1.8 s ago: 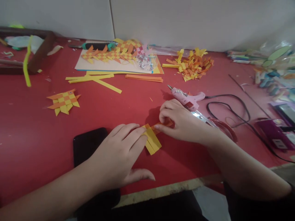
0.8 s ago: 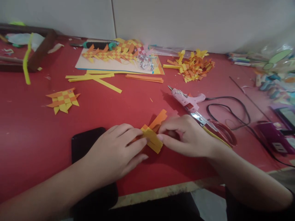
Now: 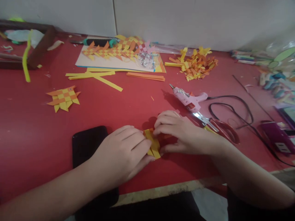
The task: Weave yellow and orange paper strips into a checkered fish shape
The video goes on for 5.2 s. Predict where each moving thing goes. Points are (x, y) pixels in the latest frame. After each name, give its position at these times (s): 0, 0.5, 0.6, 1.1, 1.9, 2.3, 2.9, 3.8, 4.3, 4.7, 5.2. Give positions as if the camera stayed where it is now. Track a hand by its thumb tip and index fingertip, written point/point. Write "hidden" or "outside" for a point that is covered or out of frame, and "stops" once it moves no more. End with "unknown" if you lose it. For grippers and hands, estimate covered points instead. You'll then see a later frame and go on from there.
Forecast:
left hand: (155, 156)/(149, 145) (149, 144)/(147, 142) (147, 141)/(148, 137) (143, 140)/(145, 144) (144, 141)/(149, 129) (147, 140)/(150, 123) (141, 134)/(140, 136) (140, 131)/(140, 131) (145, 148)/(137, 153) (154, 154)/(150, 147) (157, 161)/(150, 146)
right hand: (159, 151)/(157, 139) (160, 135)/(152, 133) (160, 135)/(152, 132) (157, 129)/(154, 132) (160, 136)/(154, 138) (157, 133)/(155, 137) (161, 140)/(155, 142) (157, 131)/(151, 133) (150, 135)/(149, 137) (152, 134)/(150, 136) (153, 129)/(148, 132)

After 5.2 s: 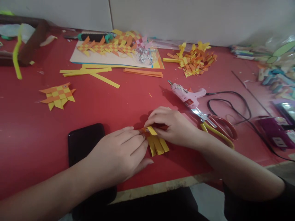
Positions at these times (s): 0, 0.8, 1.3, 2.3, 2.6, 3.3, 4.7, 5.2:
yellow and orange partly woven paper strips: (154, 139) (154, 135) (156, 136) (155, 136) (155, 136) (155, 136) (153, 127) (153, 128)
pink hot glue gun: (187, 95) (187, 95) (187, 95) (187, 95) (187, 95) (187, 95) (189, 91) (192, 124)
left hand: (154, 158)/(148, 143) (153, 156)/(151, 140) (154, 159)/(154, 140) (154, 160)/(154, 139) (153, 160)/(154, 140) (153, 161)/(155, 140) (151, 155)/(149, 134) (149, 149)/(148, 134)
right hand: (150, 126)/(146, 129) (164, 128)/(157, 126) (162, 144)/(155, 132) (160, 129)/(157, 131) (160, 128)/(157, 128) (156, 124)/(159, 125) (197, 98)/(188, 90) (189, 124)/(185, 125)

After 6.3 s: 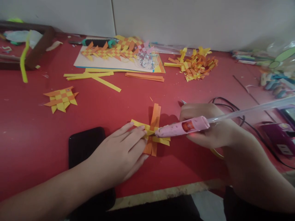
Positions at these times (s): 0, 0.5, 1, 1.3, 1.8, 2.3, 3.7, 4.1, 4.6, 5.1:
pink hot glue gun: (184, 128) (184, 124) (185, 120) (182, 118) hidden hidden (196, 94) stops
left hand: (148, 151)/(147, 138) (148, 151)/(147, 139) (147, 153)/(147, 140) (146, 152)/(147, 142) (147, 153)/(149, 139) (149, 157)/(149, 140) (150, 158)/(148, 139) (151, 158)/(148, 140) (150, 157)/(148, 139) (148, 157)/(148, 139)
right hand: (185, 128)/(199, 131) (187, 126)/(196, 128) (191, 124)/(197, 126) (193, 123)/(196, 125) unknown

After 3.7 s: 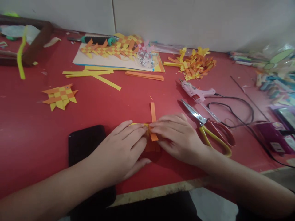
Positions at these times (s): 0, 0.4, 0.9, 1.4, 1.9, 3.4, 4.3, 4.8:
pink hot glue gun: (195, 93) (195, 93) (195, 93) (195, 93) (195, 93) (195, 93) (209, 76) (189, 117)
left hand: (150, 156)/(148, 137) (151, 155)/(148, 138) (150, 155)/(148, 137) (148, 155)/(148, 137) (150, 155)/(150, 138) (150, 154)/(149, 142) stops
right hand: (157, 133)/(151, 133) (158, 133)/(151, 133) (157, 135)/(151, 134) (151, 160)/(152, 135) (162, 134)/(149, 132) (165, 138)/(147, 134) (207, 88)/(195, 83) (192, 120)/(196, 125)

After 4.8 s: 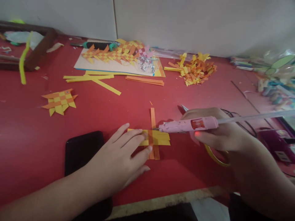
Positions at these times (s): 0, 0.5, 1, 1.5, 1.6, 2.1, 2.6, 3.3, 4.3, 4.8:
pink hot glue gun: (190, 125) (183, 127) (182, 125) (186, 129) (187, 130) (192, 135) (183, 138) (182, 137) (204, 125) (197, 101)

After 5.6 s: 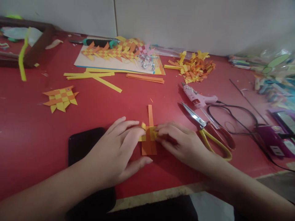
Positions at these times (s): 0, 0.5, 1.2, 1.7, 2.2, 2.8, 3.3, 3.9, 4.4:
left hand: (149, 158)/(143, 134) (150, 163)/(145, 137) (155, 169)/(147, 138) (158, 178)/(149, 137) (161, 185)/(148, 125) (157, 167)/(147, 145) (161, 183)/(150, 143) (155, 186)/(148, 143) (150, 184)/(148, 143)
right hand: (161, 136)/(159, 140) (162, 130)/(163, 125) (160, 126)/(160, 130) (162, 128)/(159, 130) (142, 156)/(150, 138) (155, 138)/(158, 138) (158, 135)/(159, 137) (158, 135)/(161, 136) (163, 132)/(162, 130)

